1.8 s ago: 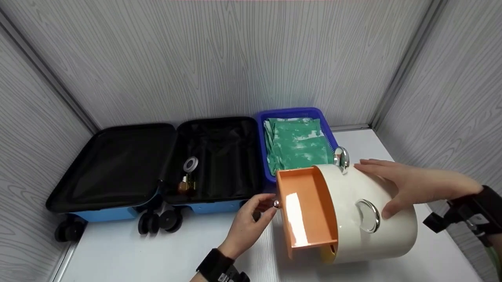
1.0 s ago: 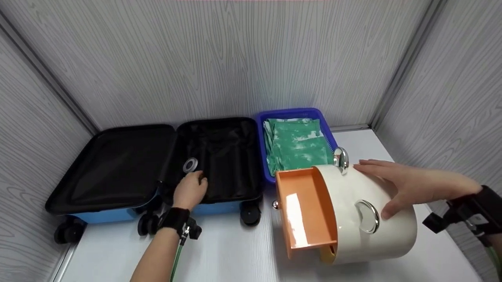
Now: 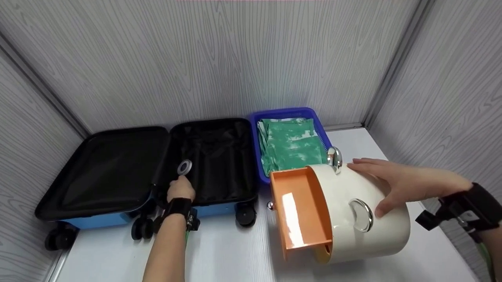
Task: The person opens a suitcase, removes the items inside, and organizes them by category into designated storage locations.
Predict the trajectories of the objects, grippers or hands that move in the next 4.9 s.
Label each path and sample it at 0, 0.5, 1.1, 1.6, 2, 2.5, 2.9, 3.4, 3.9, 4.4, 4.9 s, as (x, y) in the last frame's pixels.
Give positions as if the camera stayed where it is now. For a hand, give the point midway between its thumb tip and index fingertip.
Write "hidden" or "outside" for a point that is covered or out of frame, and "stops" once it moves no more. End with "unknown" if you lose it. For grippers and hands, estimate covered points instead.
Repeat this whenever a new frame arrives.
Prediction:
gold lipstick tube: hidden (208, 161) (297, 170) (314, 203) (314, 204) (311, 206) (311, 206) (311, 206) hidden hidden hidden
orange drawer: (299, 209) (299, 209) (299, 209) (299, 209) (299, 209) (299, 209) (300, 209) (309, 209) (316, 203) stops
yellow drawer: (322, 254) (322, 254) (322, 254) (322, 254) (322, 254) (322, 254) (322, 254) (322, 254) (322, 254) (322, 254) (317, 222)
left hand: (184, 180) (206, 159) (288, 170) (295, 200) (299, 200) (271, 186) (272, 201) (292, 198) (310, 196) (310, 197) (305, 207)

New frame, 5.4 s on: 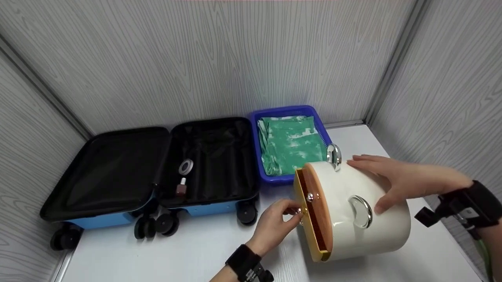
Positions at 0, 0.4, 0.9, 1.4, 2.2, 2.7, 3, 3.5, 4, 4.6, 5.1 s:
nail polish bottle with white cap: (181, 187) (181, 187) (181, 187) (181, 187) (187, 186) (190, 185) (189, 187) (228, 160) (283, 180) (298, 217) (297, 219)
yellow drawer: (309, 215) (297, 214) (292, 215) stops
left hand: (299, 207) (274, 210) (264, 212) (239, 195) (186, 180) (187, 188) (187, 190) (225, 161) (279, 184) (288, 213) (290, 215)

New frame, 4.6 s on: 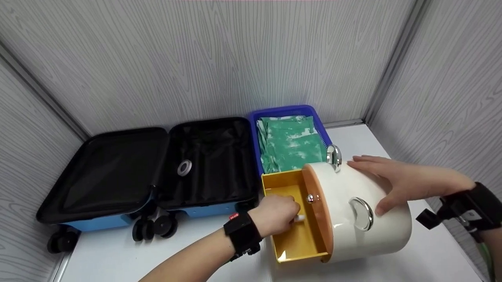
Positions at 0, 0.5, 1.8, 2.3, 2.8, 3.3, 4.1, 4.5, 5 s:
yellow drawer: (294, 219) (294, 219) (298, 217) (309, 216) stops
grey-green drawer: hidden hidden hidden hidden hidden (310, 234) (303, 226) (290, 226) (285, 227)
left hand: (287, 215) (290, 217) (273, 214) (297, 210) (305, 209) (300, 219) (289, 221) (267, 223) (259, 225)

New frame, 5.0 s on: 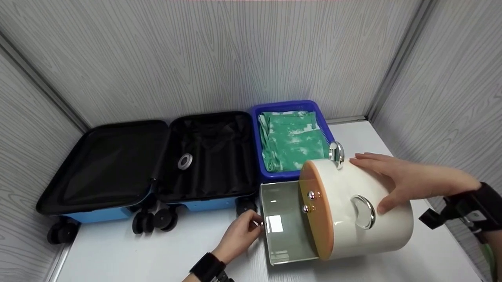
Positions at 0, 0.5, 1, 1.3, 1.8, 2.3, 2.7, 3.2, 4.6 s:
round silver compact: (185, 161) (185, 161) (186, 161) (186, 160) (187, 159) (188, 162) (188, 171) (188, 182) (277, 186)
left hand: (259, 220) (244, 193) (200, 152) (189, 150) (192, 154) (192, 159) (189, 172) (185, 182) (274, 185)

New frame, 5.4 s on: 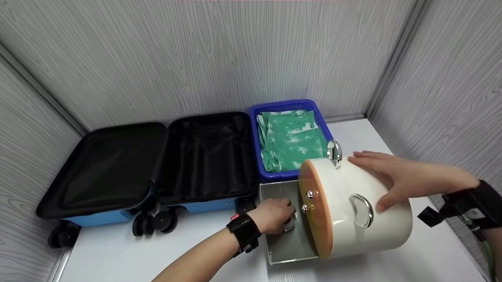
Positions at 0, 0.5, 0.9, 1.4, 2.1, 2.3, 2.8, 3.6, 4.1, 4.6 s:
grey-green drawer: (286, 225) (286, 225) (286, 225) (285, 223) (297, 221) (300, 221) (308, 229) stops
left hand: (281, 217) (280, 204) (255, 213) (260, 222) (282, 219) (288, 218) (299, 217) (294, 207) (239, 172) (196, 176)
right hand: (358, 180) (357, 180) (357, 181) (357, 180) (357, 180) (357, 180) (357, 180) (357, 180) (357, 180) (353, 170)

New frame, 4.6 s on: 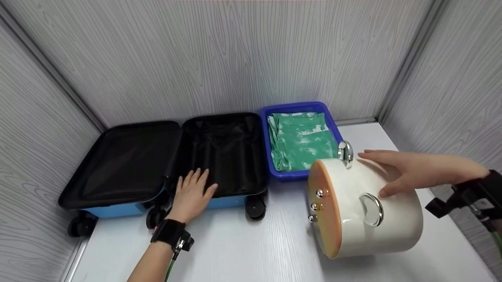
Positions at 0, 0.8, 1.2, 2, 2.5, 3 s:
cream cosmetics organizer with chrome handle: (365, 208) (367, 209) (377, 208) (392, 196) (401, 167) (392, 147)
right hand: (363, 171) (343, 154) (352, 155) (381, 140) (386, 126) (382, 117)

